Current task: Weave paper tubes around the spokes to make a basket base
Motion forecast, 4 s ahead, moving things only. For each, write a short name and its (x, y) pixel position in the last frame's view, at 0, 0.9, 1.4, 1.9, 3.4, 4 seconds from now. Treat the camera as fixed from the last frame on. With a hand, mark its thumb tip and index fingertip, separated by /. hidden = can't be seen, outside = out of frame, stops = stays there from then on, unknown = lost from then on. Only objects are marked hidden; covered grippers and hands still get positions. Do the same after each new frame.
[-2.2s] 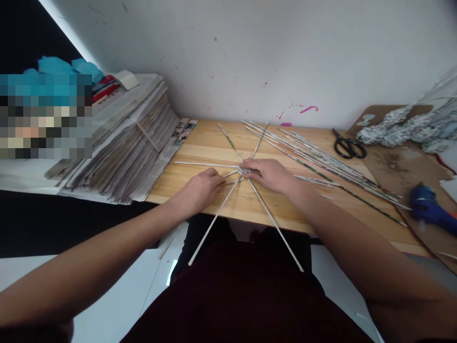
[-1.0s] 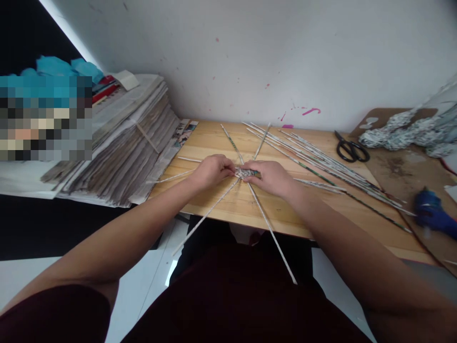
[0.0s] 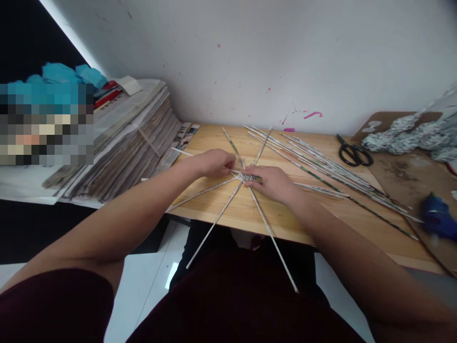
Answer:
left hand: (227, 172)/(228, 170) (230, 169)/(232, 172) (235, 167)/(236, 171) (238, 167)/(240, 167) (244, 172)/(246, 171) (243, 173)/(249, 167)
right hand: (245, 183)/(239, 174) (245, 184)/(237, 175) (245, 184)/(236, 175) (245, 184)/(236, 174) (259, 165)/(253, 161) (262, 171)/(259, 171)

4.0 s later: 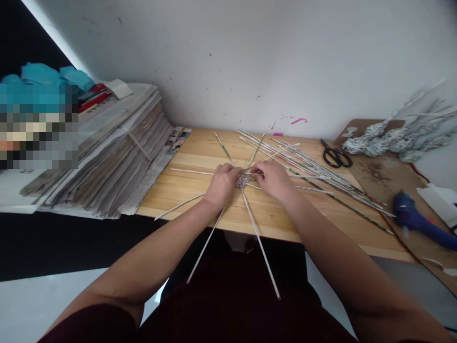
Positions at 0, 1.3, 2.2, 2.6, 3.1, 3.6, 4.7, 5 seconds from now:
left hand: (236, 175)/(241, 170) (238, 178)/(244, 172) (244, 182)/(252, 177) (244, 181)/(250, 179) (244, 183)/(249, 182) (248, 186)/(248, 182) (246, 188)/(252, 182) (244, 187)/(252, 183)
right hand: (254, 174)/(251, 174) (250, 169)/(248, 171) (266, 180)/(264, 182) (267, 180)/(265, 182) (272, 189)/(273, 189) (281, 191)/(273, 190) (257, 202)/(252, 203) (252, 198)/(255, 202)

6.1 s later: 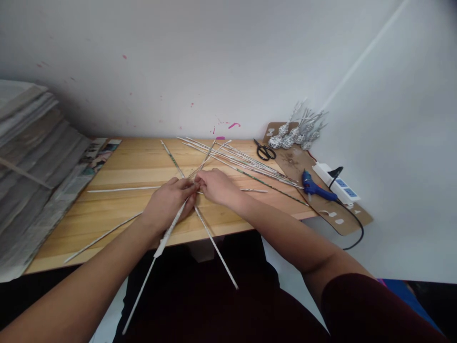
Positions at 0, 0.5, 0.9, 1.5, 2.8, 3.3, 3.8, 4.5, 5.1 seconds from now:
woven paper-tube basket base with spokes: (193, 188) (191, 186) (191, 187) (185, 189) stops
left hand: (195, 195)/(199, 189) (192, 195)/(198, 190) (193, 195)/(199, 189) (188, 209)/(194, 201) (186, 232)/(202, 224) (180, 214)/(189, 210) (176, 215)/(187, 215) (167, 194)/(169, 195) (168, 194)/(171, 193)
right hand: (201, 184)/(196, 184) (201, 183)/(194, 188) (200, 187)/(186, 183) (194, 191)/(187, 187) (195, 198)/(187, 185) (191, 198)/(188, 186) (191, 197)/(187, 185) (188, 196)/(187, 186) (181, 197)/(186, 184)

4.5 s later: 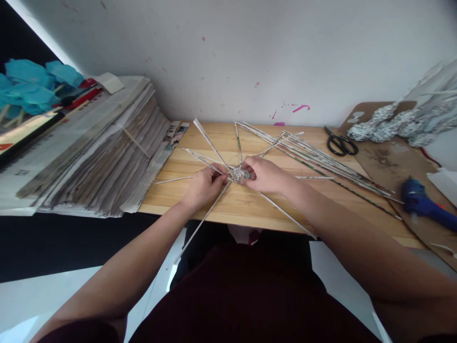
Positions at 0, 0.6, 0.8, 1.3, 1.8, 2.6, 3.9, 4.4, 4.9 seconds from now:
left hand: (224, 177)/(225, 178) (225, 177)/(227, 176) (223, 173)/(227, 172) (228, 177)/(229, 177) (225, 175)/(228, 177) (225, 176)/(224, 177) (220, 169)/(212, 171) (220, 166)/(212, 168) (209, 164)/(200, 147)
right hand: (241, 182)/(241, 172) (235, 182)/(241, 170) (235, 183)/(241, 170) (235, 179)/(242, 171) (235, 180)/(241, 171) (232, 180)/(238, 170) (232, 180)/(240, 172) (231, 182)/(225, 171) (232, 183)/(226, 175)

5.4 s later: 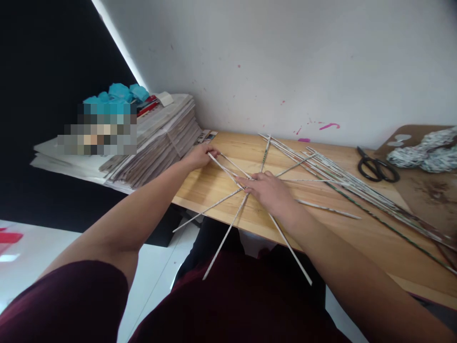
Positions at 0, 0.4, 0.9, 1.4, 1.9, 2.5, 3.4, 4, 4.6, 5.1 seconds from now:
left hand: (219, 153)/(219, 154) (227, 164)/(218, 162) (236, 182)/(235, 180) (234, 173)/(240, 175) (238, 174)/(241, 176) (239, 173)/(242, 174) (236, 173)/(238, 173) (241, 177)/(243, 175) (242, 185)/(243, 179) (242, 186)/(241, 186)
right hand: (245, 189)/(235, 178) (248, 189)/(236, 183) (247, 188)/(248, 180) (248, 188)/(246, 181) (247, 188)/(246, 179) (247, 188)/(243, 182) (246, 189)/(242, 182) (247, 188)/(244, 182) stops

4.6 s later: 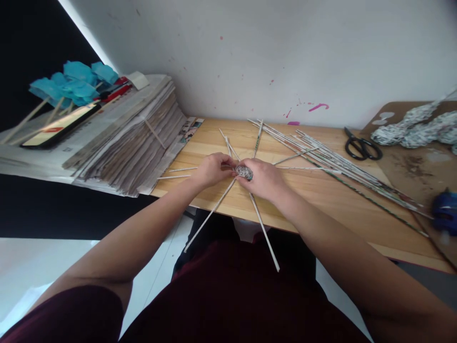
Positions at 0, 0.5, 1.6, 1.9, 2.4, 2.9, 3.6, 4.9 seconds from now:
left hand: (234, 173)/(235, 168) (234, 174)/(232, 174) (234, 175)/(233, 172) (234, 175)/(235, 175) (235, 175)/(233, 175) (236, 161)/(232, 159) (233, 163)/(233, 160) (248, 183)/(247, 168)
right hand: (239, 176)/(239, 167) (238, 177)/(239, 169) (236, 179)/(235, 173) (236, 181)/(236, 172) (237, 181)/(235, 176) (236, 180)/(232, 177) (236, 180)/(233, 176) (237, 155)/(235, 159)

